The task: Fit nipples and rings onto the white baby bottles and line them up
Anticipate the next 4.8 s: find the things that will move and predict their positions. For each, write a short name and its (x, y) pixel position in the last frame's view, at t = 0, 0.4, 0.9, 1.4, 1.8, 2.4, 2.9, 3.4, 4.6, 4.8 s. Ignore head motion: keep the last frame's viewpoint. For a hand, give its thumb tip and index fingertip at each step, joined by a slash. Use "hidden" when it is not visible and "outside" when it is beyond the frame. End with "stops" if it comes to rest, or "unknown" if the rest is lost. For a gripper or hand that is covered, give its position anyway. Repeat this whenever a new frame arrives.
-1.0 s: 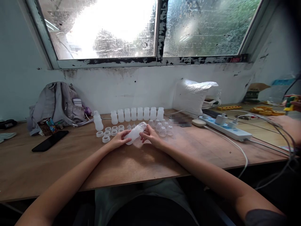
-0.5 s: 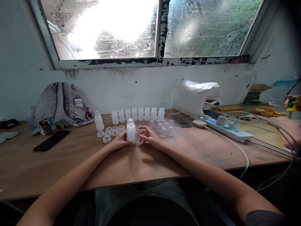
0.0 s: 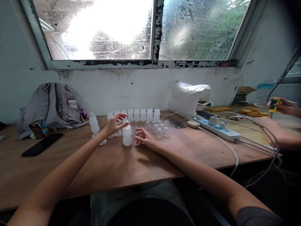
white baby bottle with clear cap: (127, 135) (120, 120) (104, 120) stops
white screw ring: (103, 142) (103, 142) (103, 142) (103, 142) (103, 142) (104, 141) (110, 140) (122, 137) (123, 146) (123, 146)
clear silicone nipple: hidden (132, 135) (132, 135) (132, 135) (132, 135) (132, 135) (132, 136) (125, 142) (123, 145) (124, 145)
left hand: (129, 124)/(128, 117) (122, 109)/(118, 109) (106, 109)/(102, 108) (104, 111)/(101, 112) (102, 111)/(101, 112) (108, 143)/(106, 139) (111, 142)/(110, 142) (120, 139)/(122, 136) (124, 150)/(126, 141) (123, 144)/(123, 143)
right hand: (136, 137)/(136, 131) (135, 137)/(135, 132) (135, 137)/(135, 134) (135, 137)/(134, 135) (135, 137)/(135, 135) (133, 142)/(132, 134) (130, 143)/(129, 135) (128, 151)/(122, 143) (129, 147)/(130, 150) (129, 147)/(130, 150)

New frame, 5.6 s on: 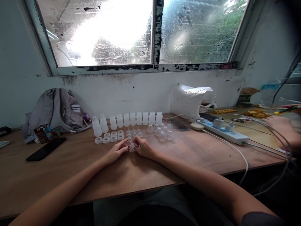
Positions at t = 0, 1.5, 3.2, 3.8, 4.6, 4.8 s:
white baby bottle: (113, 122) (113, 122) (113, 122) (113, 122) (116, 120) (120, 127)
white screw ring: (131, 146) (141, 137) (135, 135) (134, 138) (135, 142) (135, 142)
clear silicone nipple: (132, 146) (141, 136) (135, 135) (134, 138) stops
left hand: (128, 148)/(131, 138) (141, 140)/(143, 134) (138, 132)/(137, 132) (135, 131)/(136, 135) (114, 114)/(111, 114) (119, 120)/(115, 119)
right hand: (136, 147)/(134, 144) (143, 136)/(145, 135) (137, 139)/(139, 141) (137, 139)/(137, 143) (139, 137)/(140, 141) (138, 139)/(136, 133)

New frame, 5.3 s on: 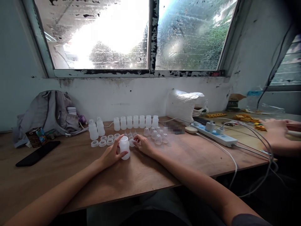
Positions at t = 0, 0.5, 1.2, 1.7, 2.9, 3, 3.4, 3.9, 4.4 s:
left hand: (126, 152)/(123, 136) (122, 151)/(120, 140) (122, 150)/(122, 141) (122, 151)/(122, 141) (124, 153)/(124, 143) stops
right hand: (134, 142)/(134, 141) (136, 137)/(137, 138) (134, 140)/(134, 138) (135, 140)/(134, 139) (135, 139)/(140, 147) (135, 138)/(139, 146) (134, 139)/(139, 146) (132, 144)/(130, 137) (132, 144)/(131, 144)

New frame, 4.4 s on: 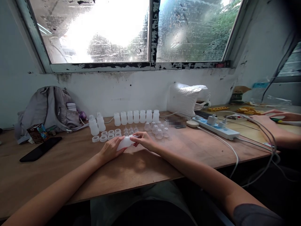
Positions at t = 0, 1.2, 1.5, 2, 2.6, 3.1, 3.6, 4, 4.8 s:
white baby bottle: (124, 143) (120, 139) (119, 138) (122, 141) (122, 145) (124, 141) (122, 136) (121, 135) (112, 118)
white screw ring: (131, 139) (127, 135) (127, 134) (129, 138) (130, 141) (132, 137) (122, 128) (120, 127) (111, 111)
clear silicone nipple: hidden (131, 133) (131, 133) (134, 136) (134, 141) (135, 135) (122, 124) (119, 124) hidden
clear dome cap: (147, 127) (136, 126) (135, 130) (133, 136) (133, 141) (135, 136) (122, 125) (119, 124) (110, 108)
left hand: (125, 148)/(125, 137) (123, 143)/(121, 133) (122, 143)/(121, 133) (124, 146)/(123, 136) (124, 150)/(125, 139) (126, 147)/(125, 135) (125, 143)/(124, 136) (123, 145)/(117, 130) (113, 110)/(109, 108)
right hand: (132, 139)/(131, 138) (141, 129)/(139, 124) (140, 129)/(139, 128) (137, 136)/(133, 132) (136, 139)/(134, 137) (139, 134)/(134, 131) (137, 136)/(131, 133) (136, 137)/(131, 137) (134, 140)/(132, 143)

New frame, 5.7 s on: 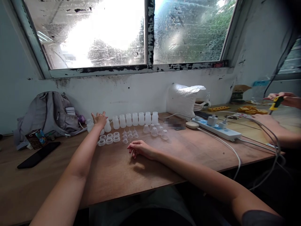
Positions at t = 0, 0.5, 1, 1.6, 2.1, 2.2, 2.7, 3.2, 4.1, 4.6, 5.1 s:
white screw ring: (117, 139) (117, 139) (117, 139) (116, 139) (119, 138) (120, 137) (121, 144) (123, 146) (125, 145) stops
clear silicone nipple: (125, 141) (125, 141) (125, 141) (125, 141) (124, 145) (123, 147) (124, 148) (124, 147) (127, 145) stops
left hand: (107, 117)/(105, 114) (107, 116)/(106, 115) (112, 116)/(112, 112) (118, 142)/(117, 141) (118, 141)/(120, 139) (118, 141)/(121, 138) (124, 148)/(126, 139) (122, 144)/(124, 144) (126, 148)/(127, 140) (125, 148)/(129, 140) (127, 150)/(130, 143)
right hand: (131, 145)/(129, 149) (131, 145)/(129, 149) (131, 146)/(129, 149) (126, 144)/(126, 138) (126, 145)/(126, 142) (125, 148)/(125, 144) (130, 144)/(126, 140) (131, 147)/(125, 143) (128, 143)/(126, 140) (130, 143)/(130, 141) (130, 144)/(130, 142)

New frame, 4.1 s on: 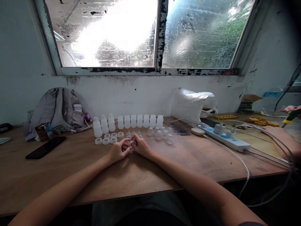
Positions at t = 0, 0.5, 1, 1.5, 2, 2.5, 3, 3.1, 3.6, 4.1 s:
white baby bottle: (120, 122) (120, 122) (120, 122) (120, 122) (120, 122) (121, 122) (123, 122) (127, 128) (130, 141) (131, 137)
white screw ring: (131, 145) (133, 145) (133, 146) (125, 142) (125, 143) (139, 131) stops
clear silicone nipple: (132, 145) (133, 145) (133, 146) (127, 141) (128, 143) (141, 130) (140, 130) (139, 131) (141, 130) (140, 128)
left hand: (131, 149)/(132, 140) (130, 149)/(133, 141) (131, 150)/(134, 144) (124, 141)/(125, 139) (129, 145)/(130, 141) (124, 122)/(122, 116) (124, 118)/(123, 118) (126, 120)/(126, 120) (128, 133)/(129, 129) (136, 143)/(132, 135)
right hand: (133, 143)/(131, 141) (134, 144)/(134, 142) (134, 145)/(134, 143) (131, 141)/(130, 137) (130, 143)/(131, 144) (142, 130)/(143, 132) (142, 130)/(142, 132) (142, 130)/(143, 131) (142, 129)/(142, 130) (143, 127)/(143, 128)

